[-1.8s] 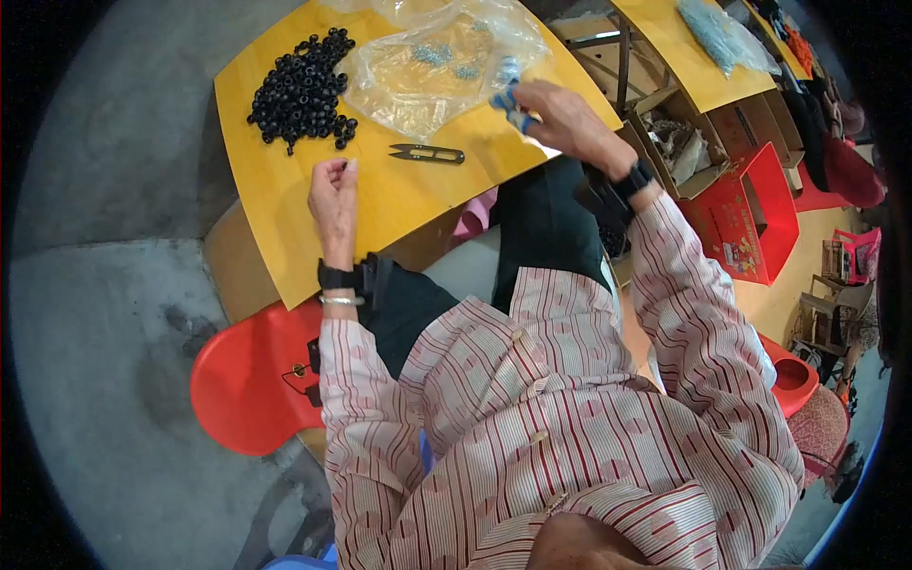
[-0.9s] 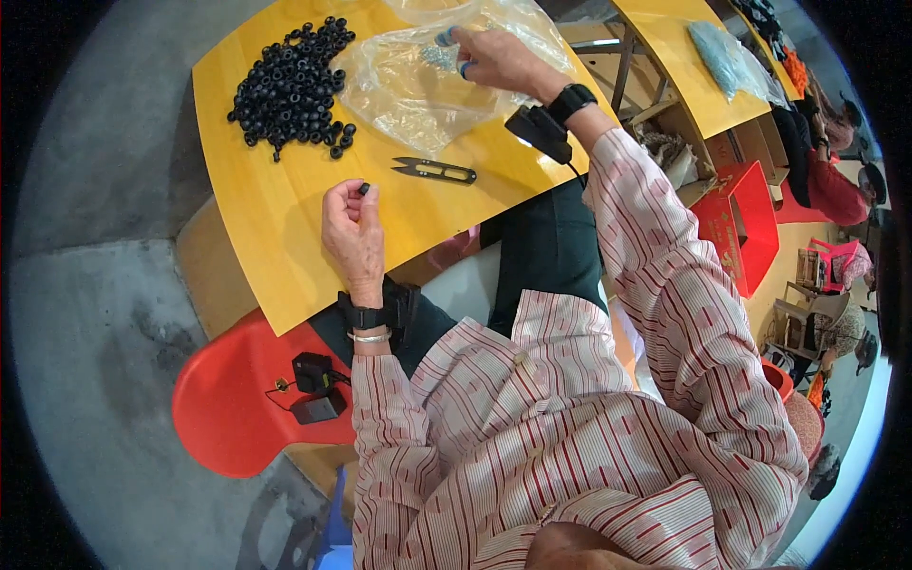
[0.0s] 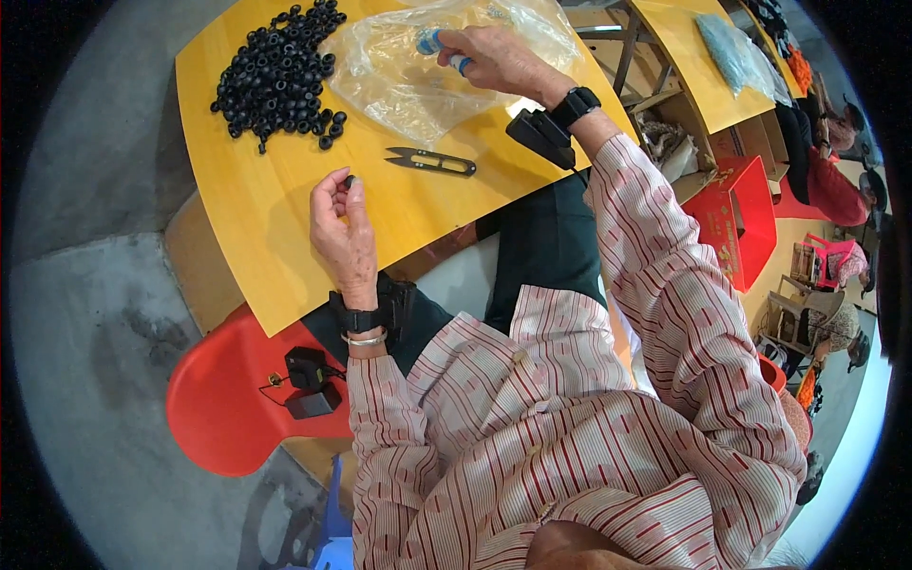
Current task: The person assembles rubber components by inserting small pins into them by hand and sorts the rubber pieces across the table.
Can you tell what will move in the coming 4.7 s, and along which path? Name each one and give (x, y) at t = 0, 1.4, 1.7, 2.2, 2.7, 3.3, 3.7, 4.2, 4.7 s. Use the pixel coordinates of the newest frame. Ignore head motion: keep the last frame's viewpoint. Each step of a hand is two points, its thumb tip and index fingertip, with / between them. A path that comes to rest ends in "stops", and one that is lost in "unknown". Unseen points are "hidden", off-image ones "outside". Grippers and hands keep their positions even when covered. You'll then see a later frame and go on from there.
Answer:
black round rubber shell: (348, 181) (352, 185) (353, 186) (355, 186) (352, 188) (351, 194) (377, 200) (372, 226) (382, 245)
small metal spring: hidden hidden hidden hidden hidden hidden hidden (394, 227) (414, 244)
left hand: (356, 184)/(346, 174) (361, 187)/(351, 181) (362, 187)/(352, 181) (363, 188)/(352, 180) (360, 189)/(351, 182) (357, 197)/(346, 186) (389, 203)/(367, 194) (378, 235)/(359, 215) (388, 260)/(370, 231)
right hand: (467, 61)/(441, 47) (482, 76)/(458, 65) (466, 96)/(438, 89) (447, 103)/(419, 105) (426, 97)/(408, 76) (441, 133)/(399, 93) (407, 198)/(382, 155) (419, 220)/(393, 182) (430, 242)/(407, 198)

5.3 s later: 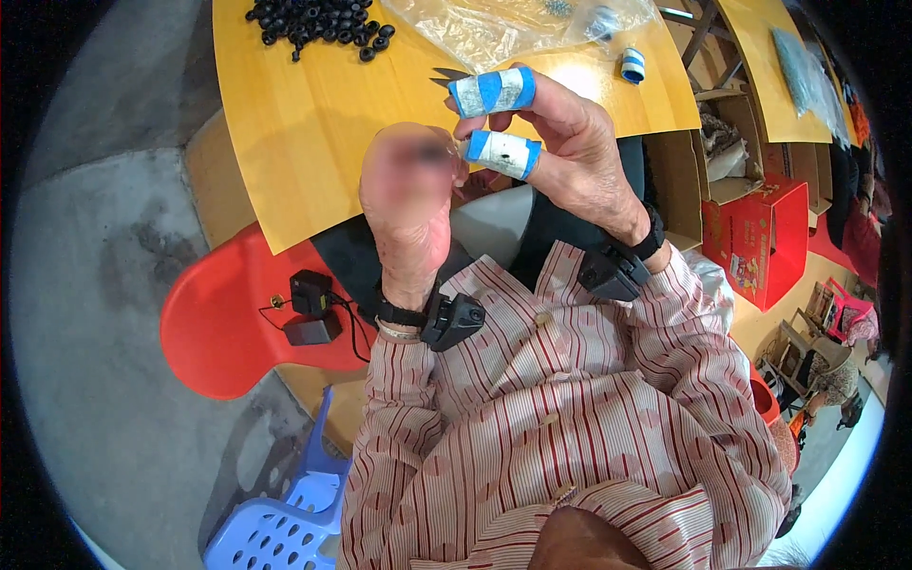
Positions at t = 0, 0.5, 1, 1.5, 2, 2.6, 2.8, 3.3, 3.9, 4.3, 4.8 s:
black round rubber shell: (432, 154) (445, 154) (454, 150) (428, 135) (410, 125) (399, 124) (400, 123) (390, 120) (407, 127) (406, 124) (429, 128)
small black plunger pin: hidden hidden hidden hidden hidden hidden hidden hidden hidden (432, 132) (457, 141)
small metal spring: (456, 148) (453, 150) (458, 149) (431, 133) (411, 123) (400, 123) (401, 123) (390, 118) (398, 121) (403, 122) (427, 125)
left hand: (424, 170)/(419, 134) (463, 167)/(437, 141) (461, 166)/(449, 127) (464, 154)/(452, 136) (423, 133)/(406, 118) (415, 130)/(394, 117) (415, 130)/(396, 118) (404, 123)/(387, 114) (416, 128)/(401, 119) (414, 129)/(402, 115) (442, 136)/(427, 116)
right hand: (473, 153)/(455, 99) (479, 150)/(462, 113) (507, 149)/(487, 117) (509, 169)/(477, 153) (458, 85)/(428, 61) (313, 44)/(289, 46) (315, 51)/(297, 53) (402, 78)/(376, 62) (454, 139)/(425, 108) (456, 132)/(435, 88) (475, 147)/(454, 101)

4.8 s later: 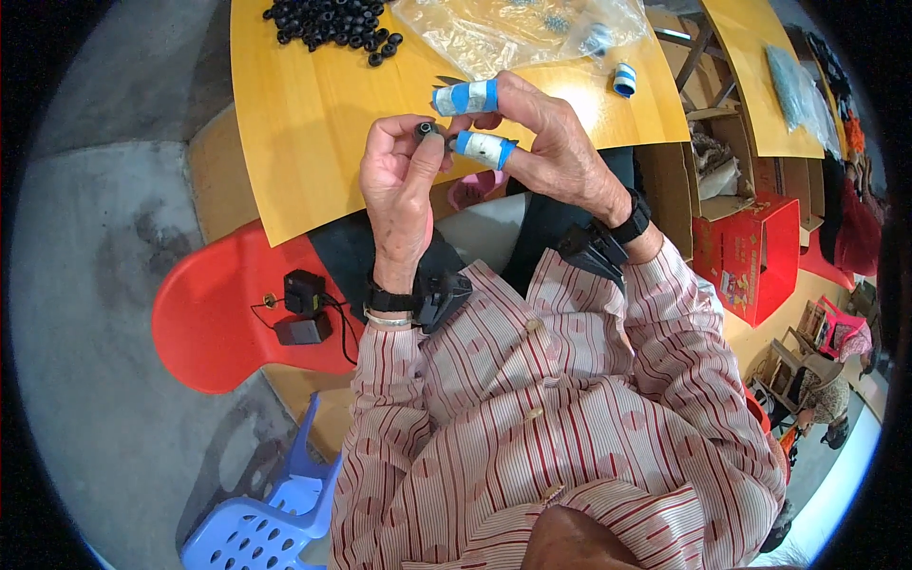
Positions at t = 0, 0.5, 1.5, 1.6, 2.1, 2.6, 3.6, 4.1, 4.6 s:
black round rubber shell: (426, 131) (458, 139) (466, 135) (467, 136) (467, 142) (461, 152) (476, 141) stops
small black plunger pin: (452, 142) (474, 129) (476, 129) (477, 128) (478, 140) (473, 148) hidden hidden (480, 130)
small metal spring: (425, 128) (460, 137) hidden hidden hidden hidden hidden hidden hidden
left hand: (438, 138)/(425, 120) (474, 152)/(461, 130) (478, 144)/(462, 131) (474, 144)/(461, 131) (472, 151)/(461, 135) (468, 160)/(465, 143) (484, 153)/(482, 147) (488, 145)/(484, 146) (462, 142)/(471, 132)
right hand: (468, 150)/(451, 106) (491, 129)/(474, 84) (493, 132)/(476, 92) (493, 133)/(476, 93) (500, 143)/(476, 104) (492, 147)/(474, 109) (517, 167)/(488, 122) (510, 172)/(491, 131) (502, 162)/(489, 119)

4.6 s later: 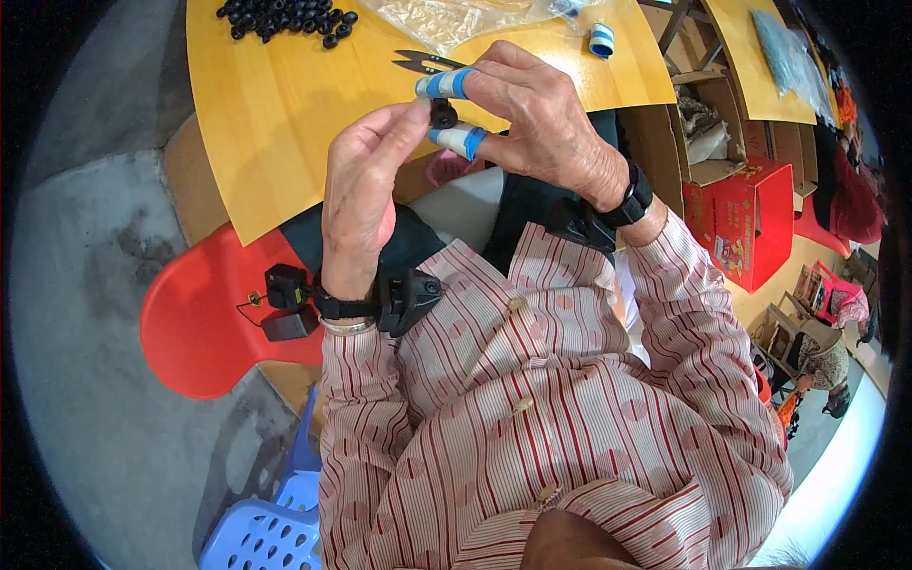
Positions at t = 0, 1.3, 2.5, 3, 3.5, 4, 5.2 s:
black round rubber shell: (443, 115) (452, 124) (470, 138) (470, 142) (460, 145) (464, 144) (467, 144)
small black plunger pin: (440, 103) (445, 106) (468, 120) (465, 123) (454, 130) (457, 128) (464, 127)
left hand: (421, 117)/(432, 106) (434, 117)/(450, 111) (508, 201)/(456, 79) (505, 191)/(446, 84) (437, 151)/(450, 133) (443, 144)/(452, 134) (496, 186)/(456, 93)
right hand: (468, 134)/(448, 90) (477, 137)/(464, 97) (462, 176)/(467, 111) (457, 181)/(459, 109) (465, 168)/(457, 112) (461, 168)/(455, 114) (460, 187)/(469, 124)

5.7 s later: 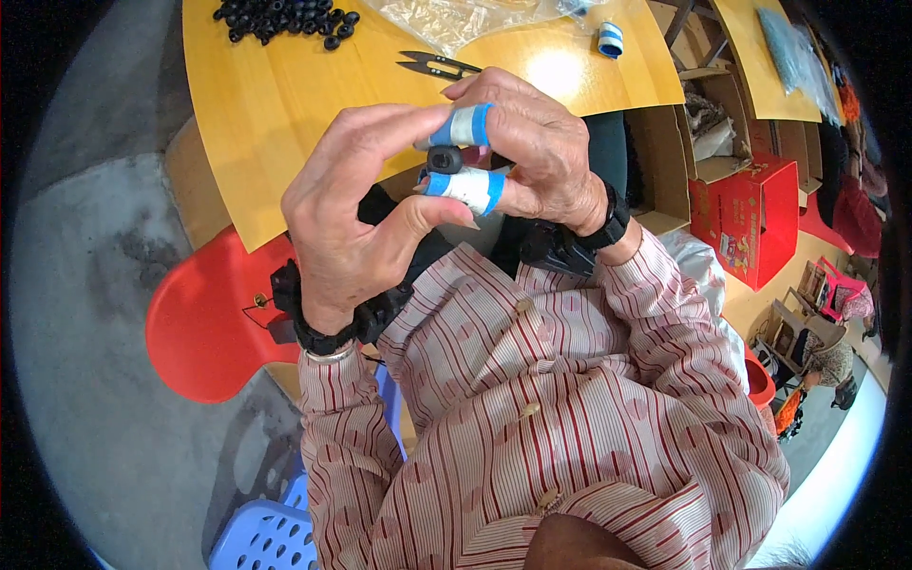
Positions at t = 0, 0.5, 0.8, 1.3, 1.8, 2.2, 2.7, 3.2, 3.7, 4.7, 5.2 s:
black round rubber shell: (445, 160) (456, 148) (447, 153) (453, 161) (452, 161) (449, 165) (448, 168) (444, 150) (461, 150) (459, 152) hidden
left hand: (477, 211)/(436, 120) (431, 169)/(419, 112) (447, 177)/(450, 148) (450, 175)/(441, 162) (450, 175)/(441, 161) (447, 174)/(446, 163) (438, 172)/(450, 170) (423, 153)/(447, 150) (432, 157)/(452, 144) (433, 153)/(454, 146) (528, 178)/(528, 182)
right hand: (441, 200)/(450, 136) (451, 180)/(447, 121) (462, 174)/(446, 128) (474, 143)/(450, 94) (480, 151)/(448, 106) (473, 155)/(446, 114) (470, 157)/(445, 119) (482, 159)/(468, 100) (475, 166)/(463, 122) (482, 169)/(484, 133) (550, 189)/(541, 160)

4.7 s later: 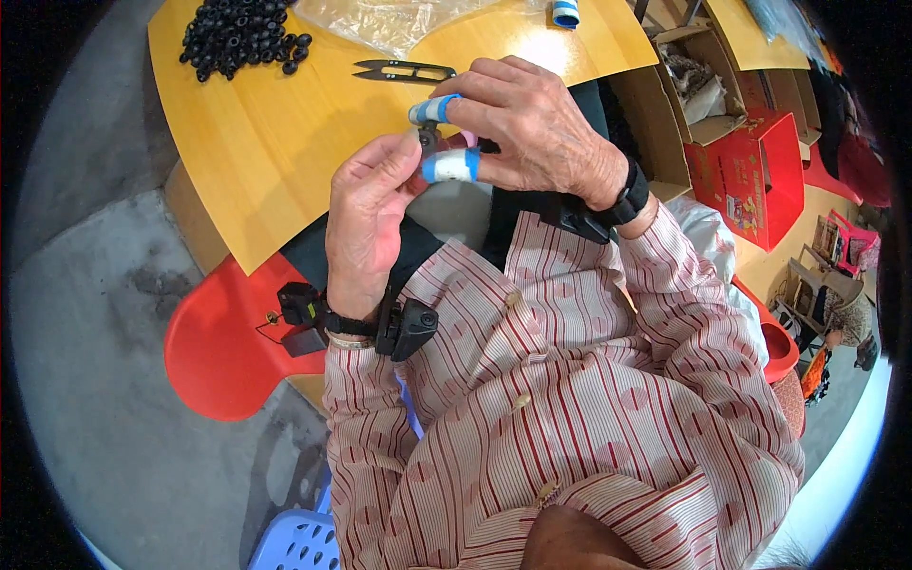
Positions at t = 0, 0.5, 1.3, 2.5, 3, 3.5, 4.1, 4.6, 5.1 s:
black round rubber shell: hidden hidden (292, 69) (308, 118) stops
left hand: (402, 146)/(424, 136) (507, 158)/(509, 162) (304, 80)/(293, 72) (318, 112)/(312, 108) stops
right hand: (457, 155)/(452, 118) (531, 166)/(518, 138) (658, 140)/(655, 120) (508, 55)/(476, 36) outside outside outside outside outside

